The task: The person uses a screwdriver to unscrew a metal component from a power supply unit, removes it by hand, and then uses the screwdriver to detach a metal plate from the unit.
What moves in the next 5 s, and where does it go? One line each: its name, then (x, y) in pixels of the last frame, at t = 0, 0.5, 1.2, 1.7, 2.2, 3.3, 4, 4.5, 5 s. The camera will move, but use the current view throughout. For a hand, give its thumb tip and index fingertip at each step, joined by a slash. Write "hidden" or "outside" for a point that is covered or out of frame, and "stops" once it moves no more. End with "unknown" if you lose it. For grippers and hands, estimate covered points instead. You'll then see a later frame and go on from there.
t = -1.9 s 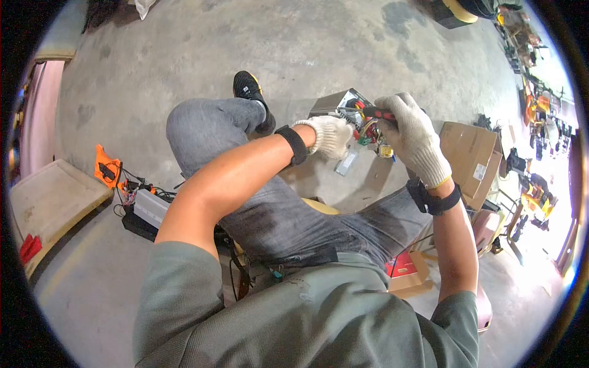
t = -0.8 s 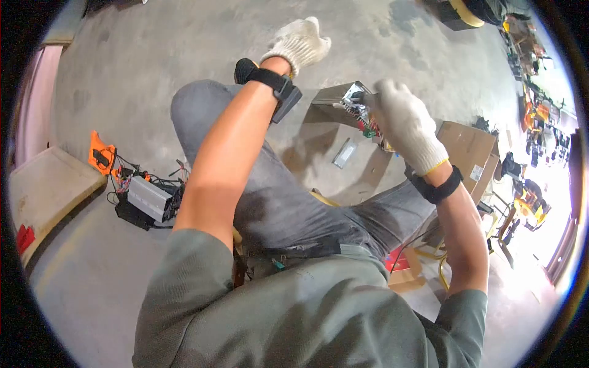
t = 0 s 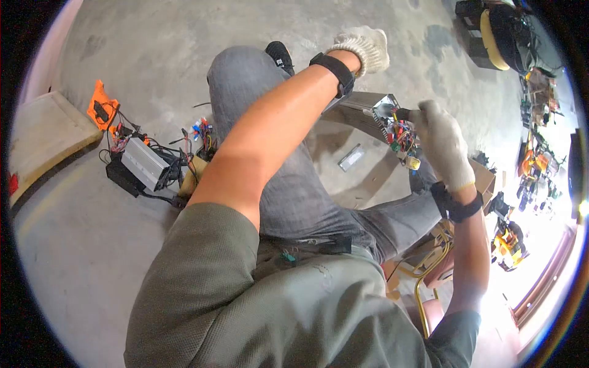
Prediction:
black and red screwdriver: (402, 114) (404, 113) (404, 114) (400, 110) (455, 115) (447, 163) (445, 160) (424, 154) (420, 152)
left hand: (384, 53)/(371, 45) (377, 62)/(374, 58) (385, 69)/(373, 58) (382, 68)/(371, 55) (380, 73)/(368, 59) (413, 151)/(399, 119) (395, 146)/(394, 126) (392, 153)/(394, 142) (401, 162)/(402, 152)
right hand: (418, 123)/(419, 108) (419, 122)/(418, 108) (417, 129)/(416, 110) (413, 121)/(412, 108) (466, 127)/(468, 116) (448, 167)/(440, 163) (445, 162)/(438, 158) (422, 151)/(417, 150) (420, 152)/(413, 150)

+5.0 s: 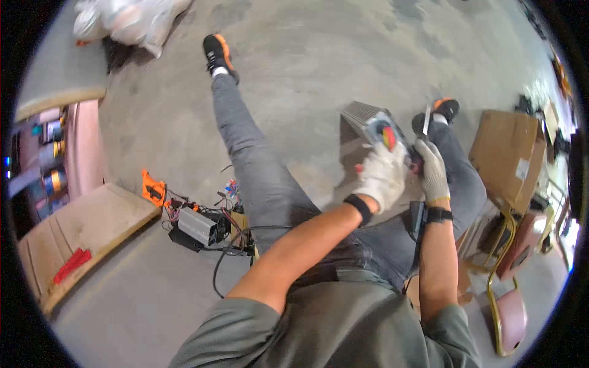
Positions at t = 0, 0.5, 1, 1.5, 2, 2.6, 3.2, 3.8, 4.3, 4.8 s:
black and red screwdriver: (422, 140) (438, 141) (432, 144) (400, 124) (382, 131) (376, 99) (355, 92) (393, 86) (389, 91) (331, 133)
finned aluminum power supply unit with wires: (373, 126) (344, 126) (333, 112) (320, 112) (311, 117) (299, 136) (300, 143) (338, 122) (339, 122) (337, 113)
left hand: (396, 164)/(395, 152) (358, 160)/(362, 142) (345, 134)/(344, 126) (308, 137)/(307, 132) (292, 147)/(294, 143) (271, 178)/(273, 177) (267, 185)/(266, 182) (299, 137)/(292, 133) (310, 122)/(300, 122) (302, 117)/(315, 125)
right hand: (420, 142)/(415, 141) (431, 144)/(427, 141) (423, 144)/(420, 145) (390, 124)/(388, 128) (372, 133)/(370, 139) (367, 94)/(365, 102) (349, 96)/(347, 96) (384, 88)/(383, 92) (379, 97)/(381, 98) (329, 140)/(332, 129)

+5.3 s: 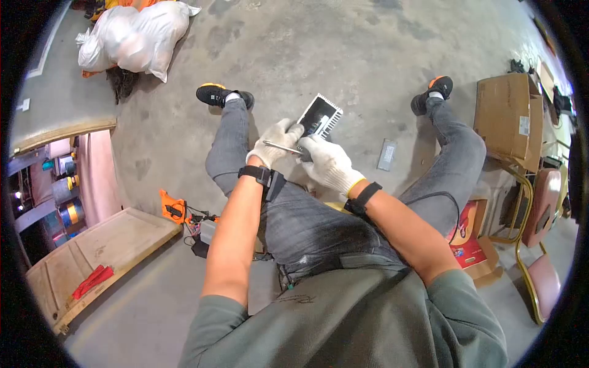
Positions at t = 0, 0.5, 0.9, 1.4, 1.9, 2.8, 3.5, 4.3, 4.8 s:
black and red screwdriver: (302, 154) (356, 125) (370, 139) (376, 136) (367, 127) (395, 123) (386, 148) (413, 101) (390, 94)
finned aluminum power supply unit with wires: (318, 121) (310, 137) (330, 142) (328, 130) (327, 120) (338, 112) (347, 99) (337, 112) (331, 115)
rectangular metal end plate: (387, 155) (387, 155) (387, 155) (387, 155) (387, 155) hidden hidden (388, 118) (351, 111)
left hand: (301, 126)/(296, 130) (293, 147)/(296, 142) (306, 137)/(310, 128) (303, 124)/(310, 115) (306, 116)/(307, 107) (336, 130)/(319, 95) (345, 119)/(320, 86) (331, 124)/(310, 91) (330, 122)/(302, 113)
right hand: (307, 158)/(303, 145) (347, 128)/(350, 119) (357, 132)/(348, 136) (361, 132)/(357, 125) (356, 124)/(353, 117) (387, 114)/(379, 117) (378, 144)/(379, 152) (402, 102)/(404, 95) (376, 89)/(373, 93)

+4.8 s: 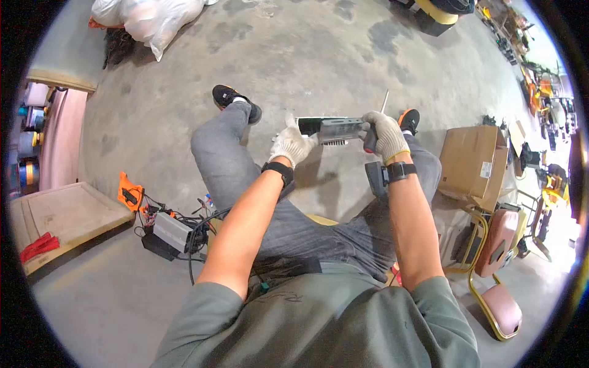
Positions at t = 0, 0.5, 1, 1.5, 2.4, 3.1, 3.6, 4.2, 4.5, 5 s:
black and red screwdriver: (377, 122) (368, 118) (367, 121) (362, 118) (359, 117) (359, 116) (365, 116) (364, 122) stops
rectangular metal end plate: (342, 129) (337, 126) (338, 119) (331, 121) (327, 121) (324, 121) stops
left hand: (318, 136)/(293, 123) (310, 132)/(297, 123) (307, 128)/(295, 110) (309, 130)/(297, 110) (301, 117)/(299, 109) (300, 117)/(301, 109) (305, 120)/(299, 110) (305, 120)/(297, 111) (305, 123)/(297, 112) (306, 125)/(293, 111)
right hand: (367, 116)/(363, 119) (354, 119)/(357, 120) (353, 122)/(356, 124) (350, 121)/(351, 118) (349, 118)/(350, 114) (346, 118)/(351, 119) (351, 115)/(352, 117) (351, 124)/(352, 124) stops

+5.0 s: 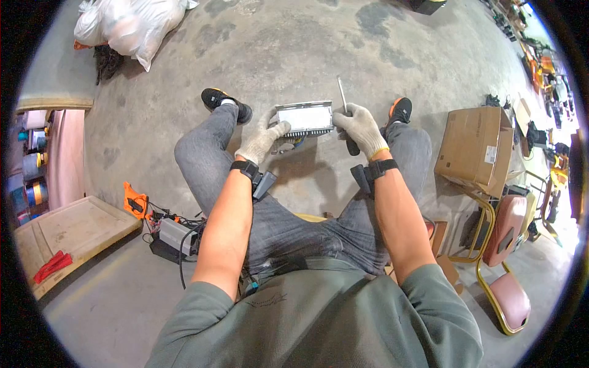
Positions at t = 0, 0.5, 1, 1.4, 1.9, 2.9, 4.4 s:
left hand: (288, 124)/(277, 109) (287, 125)/(281, 108) (289, 125)/(278, 112) (288, 124)/(274, 109) (288, 124)/(276, 113) (277, 112)/(278, 106) (278, 125)/(274, 121)
right hand: (334, 117)/(335, 118) (332, 119)/(333, 117) (331, 119)/(333, 117) (330, 118)/(332, 118) (331, 119)/(331, 108) (327, 118)/(324, 104) (327, 115)/(326, 107)

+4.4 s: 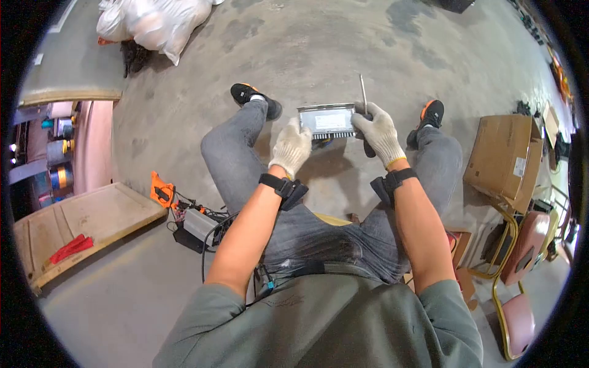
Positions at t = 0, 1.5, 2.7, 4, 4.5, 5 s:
black and red screwdriver: (367, 115) (366, 120) (407, 156) (382, 146) (398, 134) (375, 158)
left hand: (304, 125)/(301, 120) (312, 122)/(300, 118) (328, 118)/(335, 116) (330, 116)/(337, 115) (332, 119)/(337, 115) (334, 128)/(341, 120)
right hand: (354, 117)/(354, 108) (353, 121)/(357, 112) (401, 152)/(400, 145) (378, 148)/(378, 149) (400, 139)/(399, 137) (388, 169)/(381, 160)

